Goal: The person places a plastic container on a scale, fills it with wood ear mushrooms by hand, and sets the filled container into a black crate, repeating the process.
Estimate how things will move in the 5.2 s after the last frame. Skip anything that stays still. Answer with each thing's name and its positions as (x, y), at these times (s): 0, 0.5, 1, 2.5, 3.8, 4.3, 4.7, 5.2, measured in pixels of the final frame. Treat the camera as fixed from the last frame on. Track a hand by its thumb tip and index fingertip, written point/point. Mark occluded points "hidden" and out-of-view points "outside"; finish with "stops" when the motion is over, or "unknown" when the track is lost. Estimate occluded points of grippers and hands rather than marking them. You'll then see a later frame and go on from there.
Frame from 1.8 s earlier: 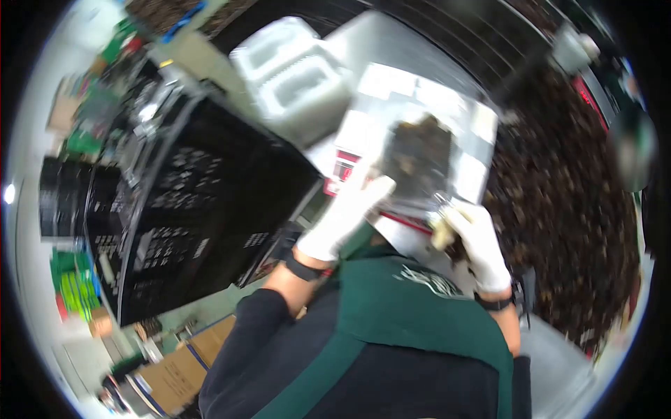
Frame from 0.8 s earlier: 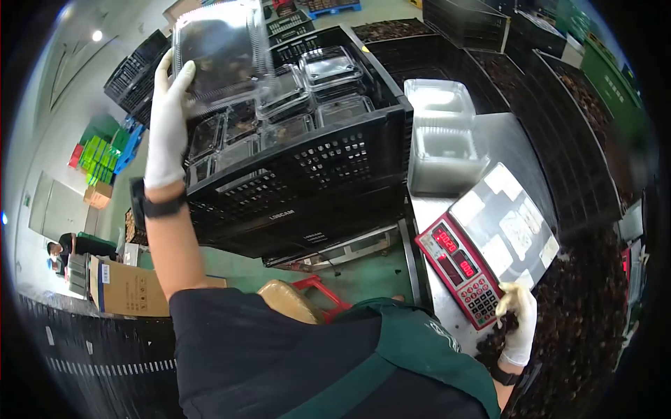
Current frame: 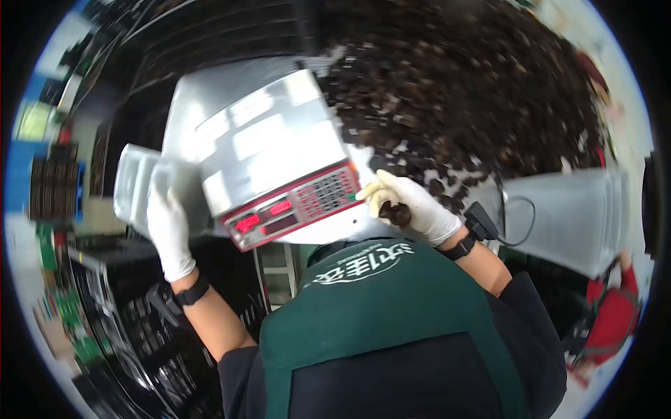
clear plastic clamshell container: (142, 189) (131, 169) (268, 134) (275, 134) (284, 129) stops
handful of wood ear mushrooms: hidden hidden (386, 129) (293, 135) hidden hidden hidden hidden
handful of wood ear mushrooms: hidden hidden hidden hidden hidden hidden (391, 150) (429, 133)
left hand: (170, 188)/(158, 174) (142, 185)/(139, 181) (307, 179)/(306, 163) (291, 178)/(293, 168) (290, 170)/(252, 135) (294, 168)/(284, 139) (296, 169)/(283, 139) (291, 180)/(284, 153)
right hand: (382, 170)/(362, 199) (413, 153)/(407, 145) (385, 130)/(388, 124) (352, 141)/(345, 108) (279, 145)/(260, 121) (411, 207)/(413, 167) (382, 183)/(377, 160) (429, 104)/(416, 101)

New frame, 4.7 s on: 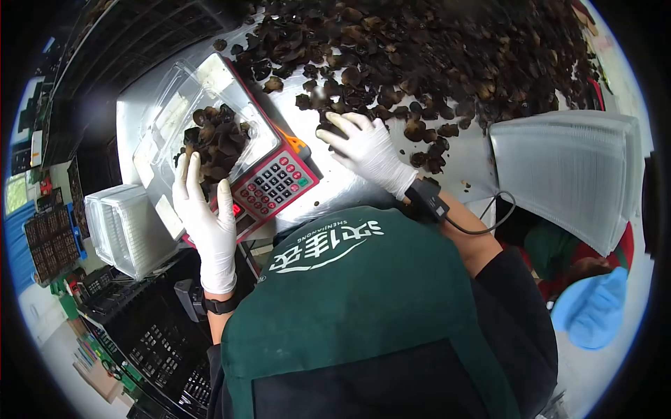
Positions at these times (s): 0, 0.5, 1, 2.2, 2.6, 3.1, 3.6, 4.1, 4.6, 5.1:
handful of wood ear mushrooms: (338, 115) (377, 88) (176, 120) hidden hidden hidden hidden hidden hidden hidden
handful of wood ear mushrooms: hidden hidden hidden (383, 119) (346, 123) (226, 101) hidden hidden hidden hidden
left hand: (221, 180)/(194, 154) (221, 192)/(202, 168) (165, 222)/(146, 209) (183, 175)/(180, 160) (178, 177)/(175, 160) (165, 156)/(165, 124) (145, 165)/(132, 134) (137, 151)/(126, 141) (137, 145)/(120, 127) (199, 207)/(167, 187)
right hand: (337, 156)/(322, 132) (369, 51)/(351, 51) (170, 131)/(160, 129) (381, 118)/(372, 104) (352, 122)/(337, 108) (235, 99)/(224, 89) (243, 97)/(224, 78) (332, 119)/(320, 107) (321, 127)/(314, 112) (251, 110)/(242, 106)

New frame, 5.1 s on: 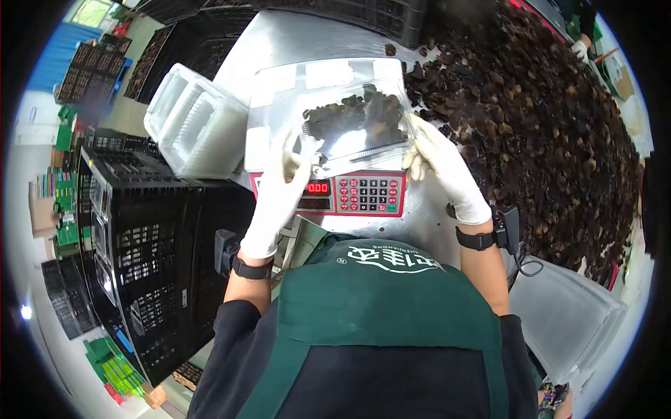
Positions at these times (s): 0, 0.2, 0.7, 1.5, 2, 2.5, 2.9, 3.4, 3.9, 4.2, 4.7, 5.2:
clear plastic clamshell container: (353, 124) (356, 122) (316, 153) (112, 310) hidden hidden hidden hidden hidden hidden hidden hidden
clear plastic clamshell container: (183, 115) (183, 115) (183, 115) (183, 115) (183, 115) (183, 103) (319, 88) (361, 115) (355, 114) (354, 115) (351, 105) (354, 112)
handful of wood ear mushrooms: hidden hidden hidden hidden hidden hidden hidden (485, 186) (493, 175) (496, 169) (347, 129) (375, 138)
left hand: (308, 166)/(290, 127) (314, 165)/(299, 127) (256, 240)/(218, 176) (97, 323)/(98, 324) (207, 141)/(197, 118) (184, 123)/(179, 121) (312, 150)/(314, 136) (357, 178)/(368, 168) (362, 179)/(372, 167) (357, 181)/(364, 157) (341, 172)/(311, 118) (346, 169)/(341, 128)
right hand: (418, 136)/(404, 122) (415, 136)/(405, 121) (407, 168)/(401, 121) (361, 158)/(349, 140) (291, 338)/(251, 314) (557, 254)/(573, 228) (469, 225)/(495, 206) (490, 186)/(498, 177) (499, 167)/(501, 164) (513, 144)/(504, 139) (337, 135)/(338, 120) (475, 120)/(495, 92)

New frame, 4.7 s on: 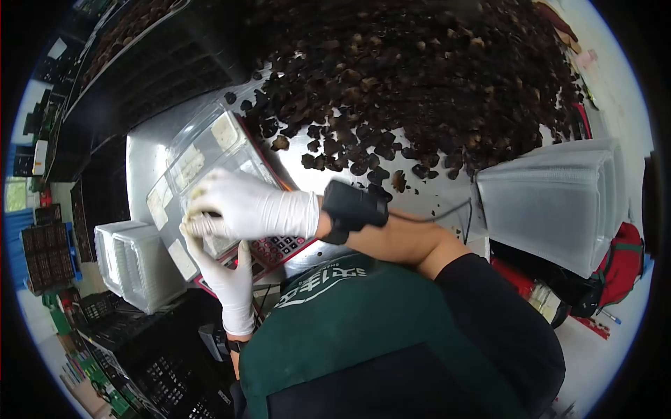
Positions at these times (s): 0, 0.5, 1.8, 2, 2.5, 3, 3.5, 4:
handful of wood ear mushrooms: (213, 213) (241, 199) hidden hidden hidden hidden hidden hidden
left hand: (239, 243)/(182, 226) (239, 239)/(207, 216) (233, 233)/(185, 205) (239, 232)/(204, 202) (220, 223)/(217, 202) (220, 222)/(216, 198) (243, 216)/(238, 193) (242, 218)/(241, 195)
right hand: (194, 235)/(196, 215) (329, 102)/(327, 63) (227, 210)/(206, 192) (242, 159)/(216, 169) (270, 67)/(257, 62) (359, 45)/(346, 40) (449, 252)/(449, 250) (410, 141)/(424, 113)

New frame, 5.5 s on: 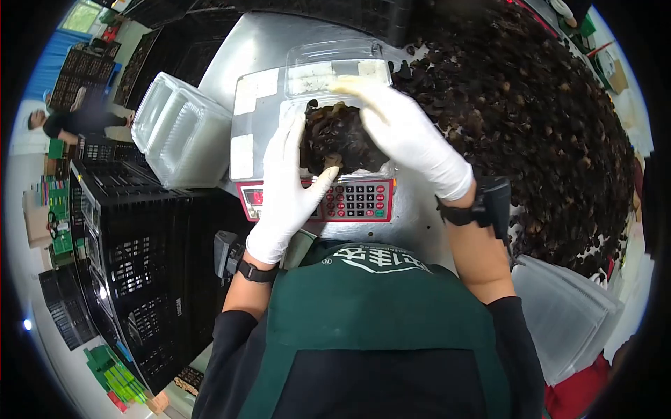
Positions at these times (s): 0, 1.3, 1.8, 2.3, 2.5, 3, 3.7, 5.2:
clear plastic clamshell container: (338, 117) (340, 111) (348, 129) (349, 144) (323, 181) (82, 247) hidden hidden
clear plastic clamshell container: (166, 120) (166, 120) (166, 120) (166, 120) (166, 120) (166, 120) (164, 125) (332, 106)
left hand: (329, 169)/(303, 114) (275, 64)/(276, 27) (294, 171)/(285, 123) (281, 225)/(255, 162) (176, 277)/(146, 199) (75, 299)/(67, 282) (187, 158)/(185, 151) (323, 182)/(330, 155)
right hand: (367, 109)/(341, 87) (427, 156)/(425, 134) (398, 161)/(401, 122) (406, 193)/(408, 134) (344, 246)/(351, 144) (305, 205)/(303, 158) (450, 224)/(438, 202) (474, 144)/(474, 140)

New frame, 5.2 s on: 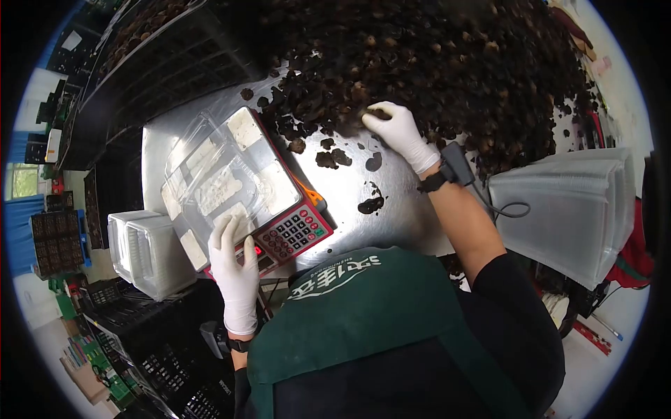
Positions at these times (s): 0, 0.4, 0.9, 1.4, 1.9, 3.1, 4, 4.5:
handful of wood ear mushrooms: (375, 115) (338, 113) (219, 204) (238, 192) (238, 192) (238, 192) hidden hidden
handful of wood ear mushrooms: hidden hidden hidden hidden (383, 112) (304, 116) (242, 189) (242, 189)
left hand: (245, 240)/(235, 218) (209, 237)/(192, 215) (222, 230)/(184, 210) (221, 228)/(193, 208) (222, 228)/(197, 207) (223, 232)/(198, 207) (223, 229)/(199, 204) (199, 256)/(170, 243)
right hand: (365, 117)/(366, 112) (323, 85)/(310, 96) (224, 223)/(205, 193) (378, 153)/(381, 114) (376, 101)/(377, 99) (265, 88)/(250, 99) (349, 143)/(349, 127) (329, 118)/(325, 122)

